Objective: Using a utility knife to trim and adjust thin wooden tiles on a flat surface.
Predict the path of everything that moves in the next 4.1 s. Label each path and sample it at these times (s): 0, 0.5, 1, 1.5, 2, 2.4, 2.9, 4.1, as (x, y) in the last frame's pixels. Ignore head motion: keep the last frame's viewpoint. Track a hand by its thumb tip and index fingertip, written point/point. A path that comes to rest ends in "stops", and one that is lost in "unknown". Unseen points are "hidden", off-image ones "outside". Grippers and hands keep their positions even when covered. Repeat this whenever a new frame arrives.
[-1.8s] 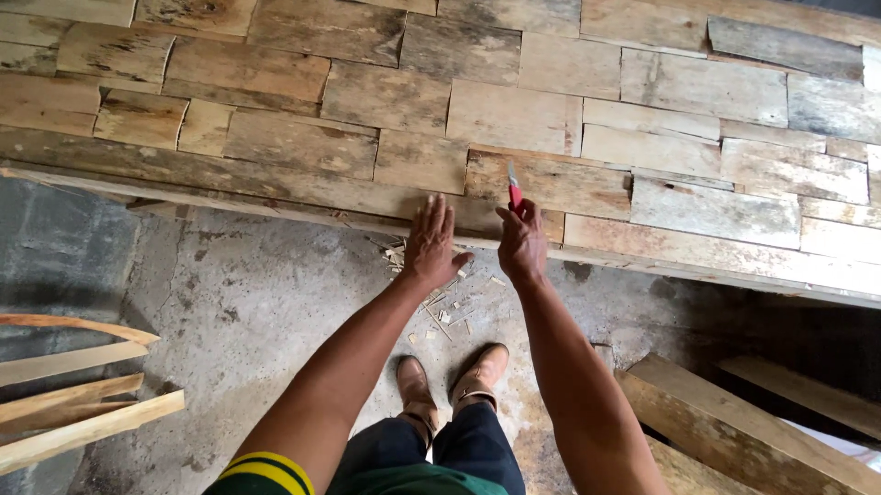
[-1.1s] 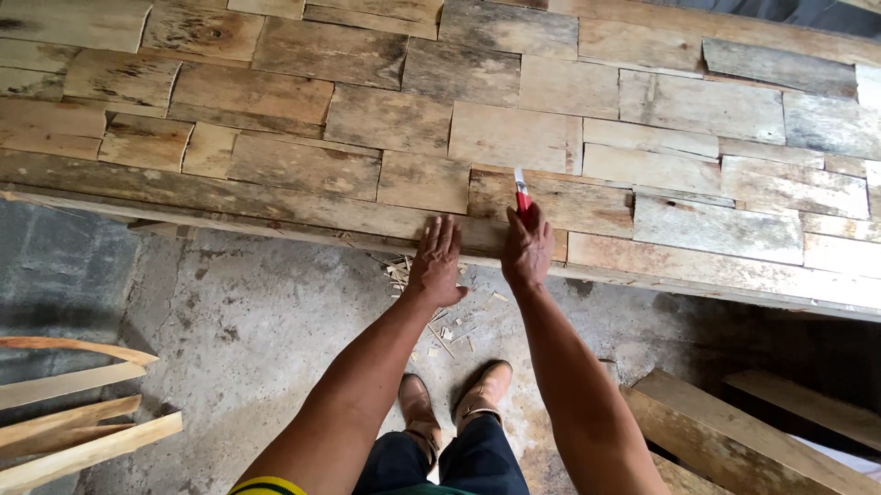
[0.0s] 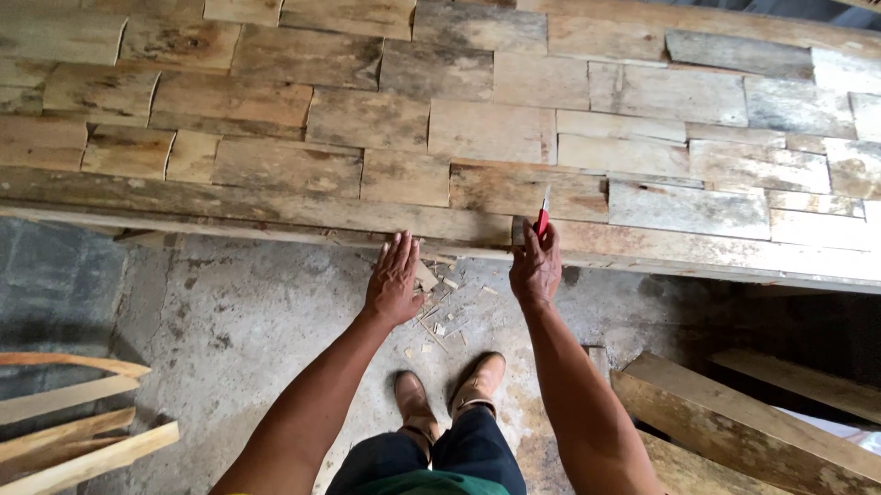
red utility knife: (542, 219) (516, 221) (519, 235) (559, 226) (554, 201) (558, 195) (559, 177) (556, 166)
left hand: (426, 297)/(414, 239) (414, 276)/(406, 241) (435, 266)/(424, 262) (517, 252)/(509, 220) (527, 242)/(520, 208) (529, 253)/(522, 211) (522, 266)/(520, 205) (535, 241)/(518, 201)
right hand: (516, 250)/(527, 221) (504, 252)/(501, 234) (515, 269)/(503, 244) (561, 243)/(561, 223) (558, 227)/(557, 194) (557, 217)/(564, 186) (556, 197)/(566, 170) (557, 183)/(560, 159)

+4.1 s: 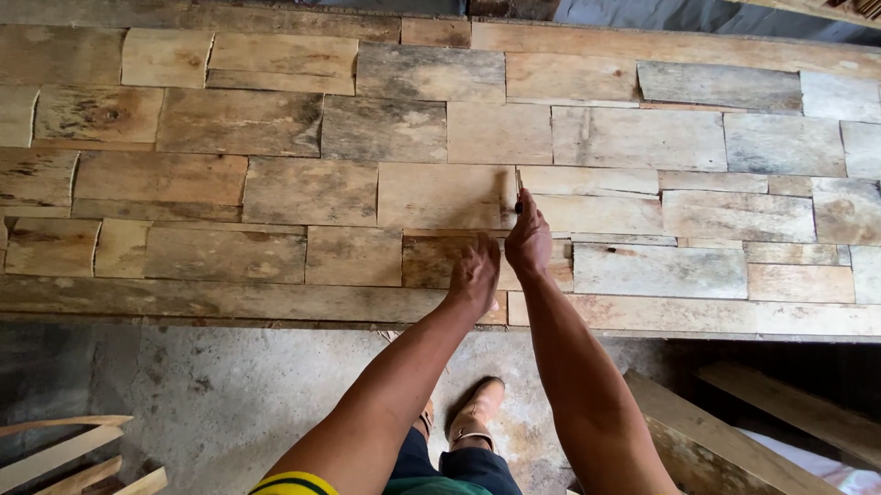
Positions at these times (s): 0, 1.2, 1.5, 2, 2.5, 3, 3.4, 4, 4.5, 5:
red utility knife: (522, 197) (520, 199) (518, 200) (516, 200) (525, 198) (541, 210) (581, 223) (563, 175) (551, 168) (549, 166)
left hand: (505, 280)/(485, 234) (490, 232)/(471, 235) (487, 230)/(469, 244) (486, 225)/(470, 248) (484, 286)/(473, 228) (483, 250)/(479, 224) (545, 220)/(540, 191) (548, 204)/(543, 182) (534, 195)/(530, 165) (539, 193)/(532, 163)
right hand: (523, 217)/(525, 188) (521, 223)/(526, 190) (521, 225)/(524, 191) (518, 227)/(522, 193) (526, 218)/(532, 190) (542, 229)/(546, 202) (575, 244)/(590, 215) (570, 193)/(566, 169) (557, 185)/(554, 163) (555, 185)/(552, 164)

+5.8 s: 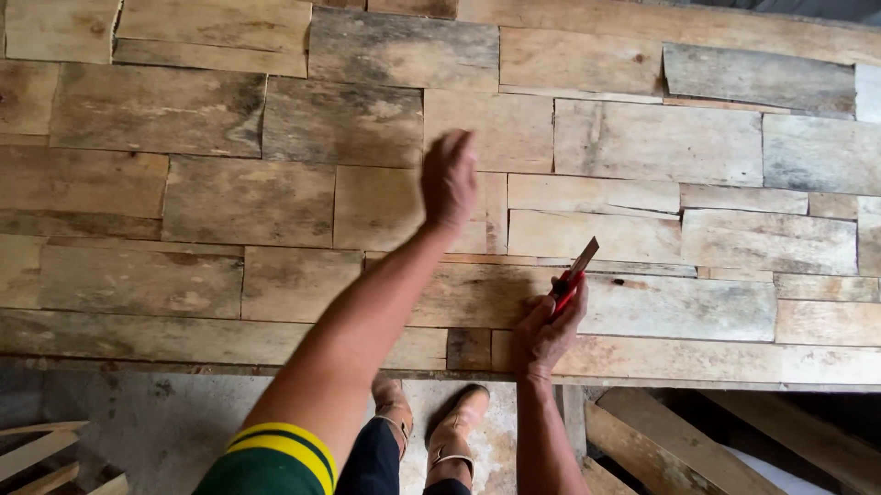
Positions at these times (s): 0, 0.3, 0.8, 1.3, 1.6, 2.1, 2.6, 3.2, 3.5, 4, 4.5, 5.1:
red utility knife: (570, 282) (573, 281) (568, 285) (571, 278) (573, 282) (567, 279) (463, 273) (381, 261) (379, 251) (386, 250) (377, 245) (346, 212)
left hand: (466, 152)/(469, 127) (429, 133)/(428, 126) (429, 139)/(425, 131) (405, 381)/(406, 357) (398, 399)/(377, 346) (404, 376)/(373, 327) (406, 382)/(376, 335) (269, 324)/(236, 288) (274, 312)/(241, 275) (275, 310)/(248, 273) (281, 316)/(244, 276) (316, 285)/(300, 247)
right hand: (552, 297)/(584, 274) (552, 299)/(587, 277) (550, 301)/(584, 278) (553, 296)/(586, 275) (551, 300)/(586, 278) (544, 301)/(581, 275) (456, 301)/(474, 264) (368, 289)/(355, 268) (361, 280)/(353, 259) (365, 280)/(360, 260) (363, 275)/(354, 250) (353, 242)/(351, 203)

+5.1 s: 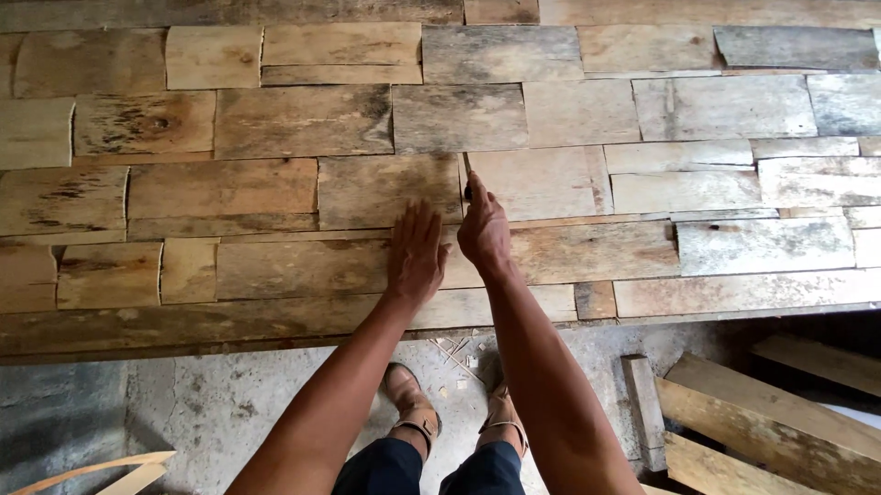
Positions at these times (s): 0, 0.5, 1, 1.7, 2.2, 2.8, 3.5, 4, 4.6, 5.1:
red utility knife: (469, 180) (471, 176) (499, 199) (500, 255) (532, 249) (542, 190) (526, 193) (528, 193) (660, 197) (656, 192)
left hand: (448, 245)/(435, 211) (455, 241)/(447, 205) (456, 241)/(448, 204) (480, 269)/(486, 234) (483, 266)/(487, 232) (493, 256)/(486, 245) (489, 254)/(489, 225) (492, 255)/(491, 221) stops
right hand: (475, 206)/(474, 172) (480, 206)/(476, 167) (502, 223)/(504, 191) (505, 285)/(504, 250) (528, 280)/(527, 251) (534, 220)/(532, 214) (522, 224)/(522, 221) (520, 223)/(520, 219) (632, 222)/(635, 213) (628, 215)/(632, 212)

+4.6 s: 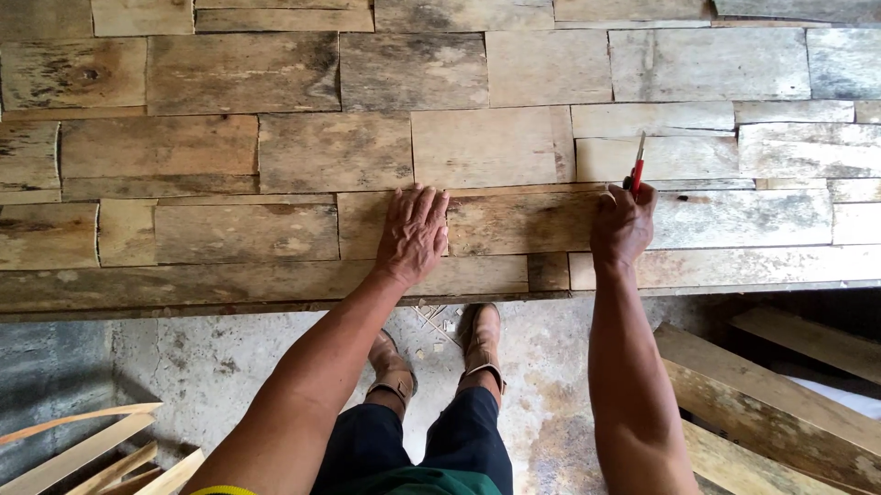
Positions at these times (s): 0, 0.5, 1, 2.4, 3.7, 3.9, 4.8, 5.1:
red utility knife: (636, 172) (632, 166) (662, 159) (640, 142) (687, 185) (685, 187) (795, 210) (798, 210)
left hand: (444, 228)/(445, 191) (446, 228)/(446, 190) (451, 223)/(453, 184) (579, 231)/(574, 183) (612, 239)/(643, 208) (615, 241)/(640, 212) (612, 245)/(639, 216) (628, 242)/(639, 212)
right hand: (604, 198)/(608, 189) (599, 191)/(604, 188) (631, 190)/(638, 183) (646, 170)/(648, 167) (657, 216)/(665, 200) (661, 217)/(665, 202) (761, 221)/(756, 222) (759, 221)/(758, 218)

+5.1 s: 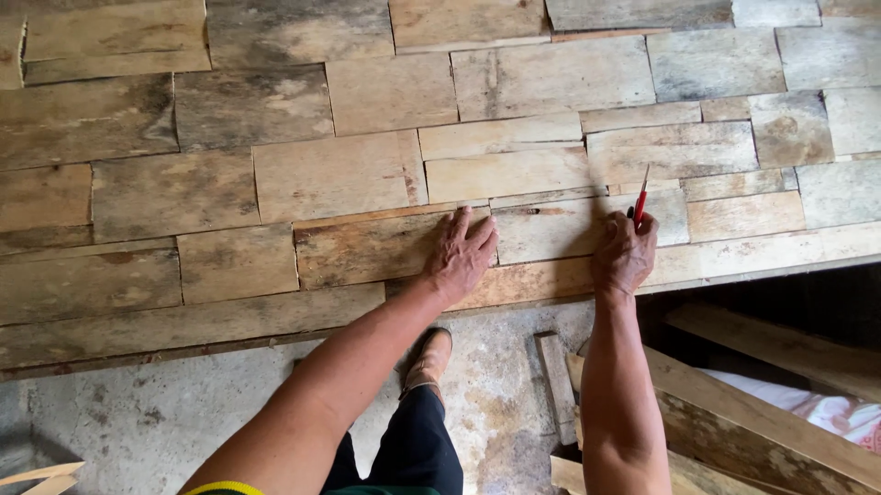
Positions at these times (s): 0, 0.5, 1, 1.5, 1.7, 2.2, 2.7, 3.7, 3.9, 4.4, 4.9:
red utility knife: (640, 203) (642, 202) (635, 212) (481, 260) (461, 261) (433, 269) (430, 270) (426, 265) (428, 263) (431, 262) (423, 260)
left hand: (490, 258)/(496, 226) (498, 259)/(494, 226) (485, 277)/(484, 232) (375, 307)/(350, 262) (359, 320)/(333, 273) (347, 337)/(324, 288) (318, 368)/(298, 322) (316, 374)/(282, 331) (314, 375)/(281, 333) (292, 370)/(246, 327) (271, 338)/(222, 303)
right hand: (610, 219)/(609, 216) (610, 221)/(610, 216) (607, 237)/(609, 221) (460, 278)/(458, 262) (438, 285)/(437, 263) (413, 295)/(409, 275) (410, 297)/(407, 275) (405, 293)/(402, 270) stops

